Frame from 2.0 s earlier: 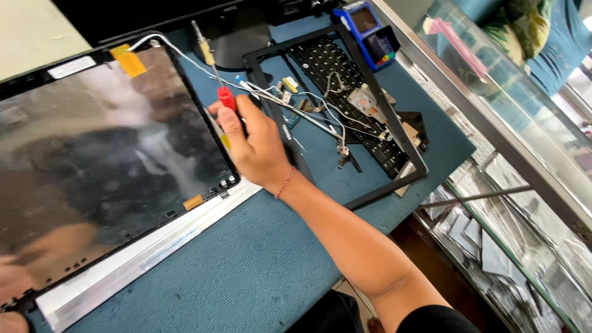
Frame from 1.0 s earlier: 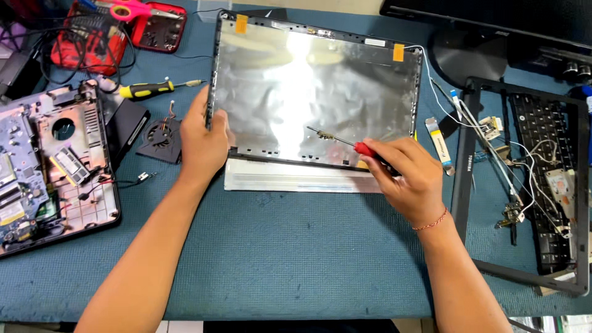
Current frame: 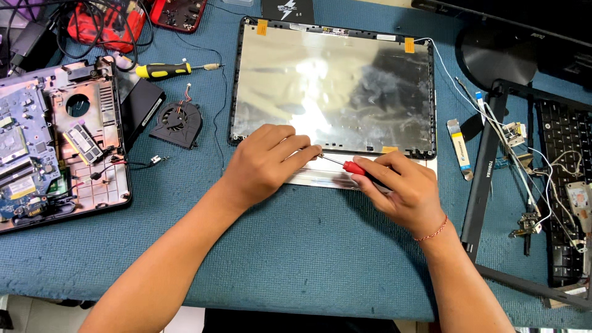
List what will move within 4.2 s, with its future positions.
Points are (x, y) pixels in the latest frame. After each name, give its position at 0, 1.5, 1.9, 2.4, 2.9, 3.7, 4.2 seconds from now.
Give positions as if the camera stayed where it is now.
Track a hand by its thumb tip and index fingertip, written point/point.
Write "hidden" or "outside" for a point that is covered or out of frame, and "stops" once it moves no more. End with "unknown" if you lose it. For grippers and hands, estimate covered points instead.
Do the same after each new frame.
foil-lined laptop lid cover: (333, 89) (333, 89) (333, 89) (331, 91) (333, 93) (326, 100) (326, 100)
red-handled screwdriver: (348, 166) (352, 167) (370, 152) (468, 127) (455, 129) (515, 124) (559, 174)
left hand: (316, 150)/(314, 148) (312, 146)/(315, 145) (285, 129)/(296, 140) (280, 127)/(287, 132) (261, 112)/(265, 116) (250, 109)/(249, 107) (254, 110)/(253, 109)
right hand: (357, 170)/(355, 161) (361, 178)/(360, 164) (383, 161)/(382, 154) (442, 152)/(444, 142) (417, 159)/(431, 151) (484, 150)/(499, 132) (543, 203)/(554, 187)

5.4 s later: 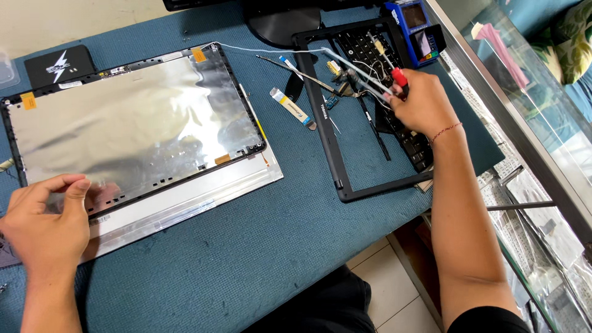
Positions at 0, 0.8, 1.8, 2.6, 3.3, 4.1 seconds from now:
red-handled screwdriver: (396, 72) (361, 66) (355, 81) (242, 84) (238, 94) (335, 68)
long metal hinge bracket: (359, 74) (349, 110) (323, 84) (363, 119) (363, 119) (351, 111)
white and black strip with wires: (372, 125) (347, 74) (335, 61) (354, 83) stops
left hand: (80, 180)/(77, 178) (82, 181)/(82, 180) (85, 181)/(82, 180) (86, 184)/(84, 183) (86, 187)/(85, 186) (89, 186)/(89, 186)
right hand: (387, 99)/(391, 89) (361, 85)/(357, 82) (358, 102)/(358, 97) (258, 97)/(253, 96) (252, 98)/(248, 100) (340, 103)/(349, 93)

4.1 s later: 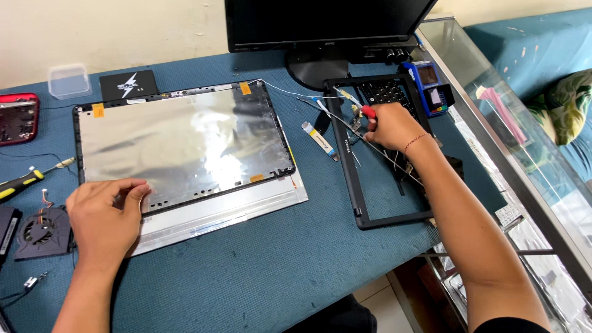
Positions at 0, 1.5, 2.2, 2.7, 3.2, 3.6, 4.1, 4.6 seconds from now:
red-handled screwdriver: (364, 109) (327, 94) (332, 97) (360, 97) (360, 96) (356, 98) (357, 99) (352, 100)
long metal hinge bracket: (375, 146) (332, 166) (320, 162) stops
left hand: (142, 186)/(142, 186) (142, 188)/(145, 188) (143, 187)/(145, 186) (149, 186)/(155, 187) (289, 137)/(288, 139) (312, 122)/(308, 123) (309, 132)/(307, 133) (309, 132)/(309, 137)
right hand: (365, 139)/(375, 131) (311, 119)/(325, 118) (314, 122)/(330, 117) (335, 116)/(355, 121) stops

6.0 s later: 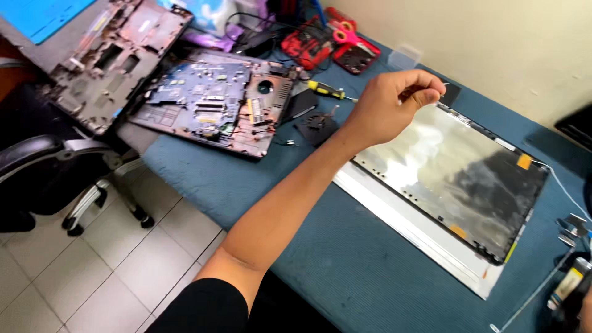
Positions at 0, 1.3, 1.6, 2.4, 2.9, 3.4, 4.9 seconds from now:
foil-lined laptop lid cover: (449, 176) (439, 154) (438, 153) (422, 152) (430, 151) (436, 151) (380, 128)
red-handled screwdriver: hidden (584, 250) outside (530, 263) (562, 269) (523, 280) outside
white-backed LCD panel: (412, 227) (412, 227) (412, 227) (416, 206) (407, 204) (412, 213) outside
left hand: (435, 93)/(442, 95) (384, 136)/(387, 136) (367, 108)/(368, 108) (354, 101)/(356, 101) (361, 100)/(362, 101) (365, 100)/(367, 100) (371, 126)/(376, 124)
right hand: (578, 247)/(573, 268) (528, 251)/(551, 264) (537, 247)/(561, 255) (491, 273)/(508, 276) (495, 264)/(523, 267) (485, 267)/(500, 275) outside

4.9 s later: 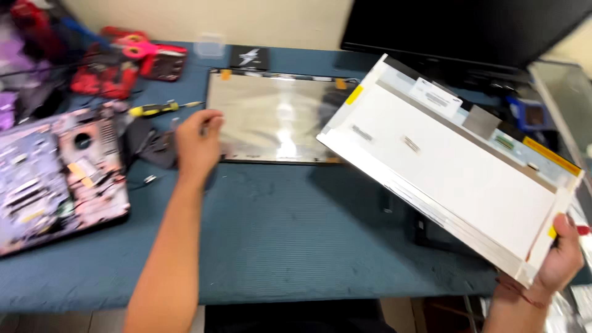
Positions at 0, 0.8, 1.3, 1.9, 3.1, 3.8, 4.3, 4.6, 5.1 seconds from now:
red-handled screwdriver: (583, 229) (476, 149) (524, 190) (547, 202) outside outside outside outside outside
white-backed LCD panel: (449, 166) (339, 132) (386, 156) (411, 154) (552, 179) (574, 194) (583, 198) (589, 199) outside
left hand: (218, 120)/(221, 115) (224, 123)/(224, 119) (234, 129)/(234, 130) (242, 128)/(242, 130) (425, 191)/(433, 198) (433, 200)/(452, 212) (444, 203)/(459, 207) (451, 200)/(461, 204) (453, 204)/(470, 209)
right hand: (555, 219)/(553, 216) (447, 150)/(454, 159) (487, 188)/(499, 196) (517, 195)/(520, 209) outside outside outside outside outside

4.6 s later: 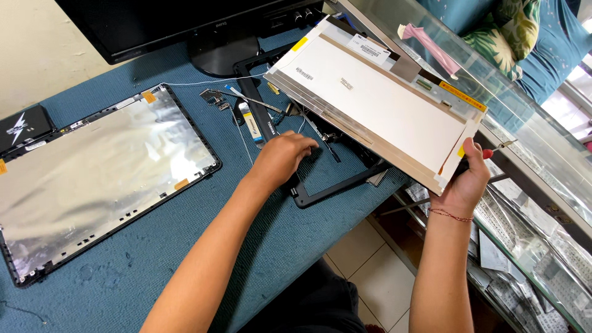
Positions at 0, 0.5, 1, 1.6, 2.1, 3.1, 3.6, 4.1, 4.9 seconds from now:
foil-lined laptop lid cover: (100, 180) (100, 180) (100, 180) (100, 180) (137, 156) (136, 122) (123, 128) (102, 176) (86, 160)
red-handled screwdriver: (488, 154) (492, 154) (490, 154) (466, 148) (340, 136) (299, 158) (264, 124) (206, 91) (206, 133)
white-backed LCD panel: (375, 102) (379, 102) (373, 104) (359, 112) (236, 134) (233, 254) (200, 205) (191, 198) (174, 186)
left hand: (307, 152)/(316, 150) (310, 155)/(324, 151) (310, 150)/(316, 145) (8, 209)/outside (5, 226)/outside outside outside outside outside
right hand: (465, 142)/(463, 140) (470, 142)/(469, 148) (466, 143)/(464, 143) (443, 142)/(438, 117) (324, 139)/(314, 116) (291, 184)/(301, 179) (249, 142)/(259, 136) (217, 112)/(222, 114) (205, 126)/(204, 136)

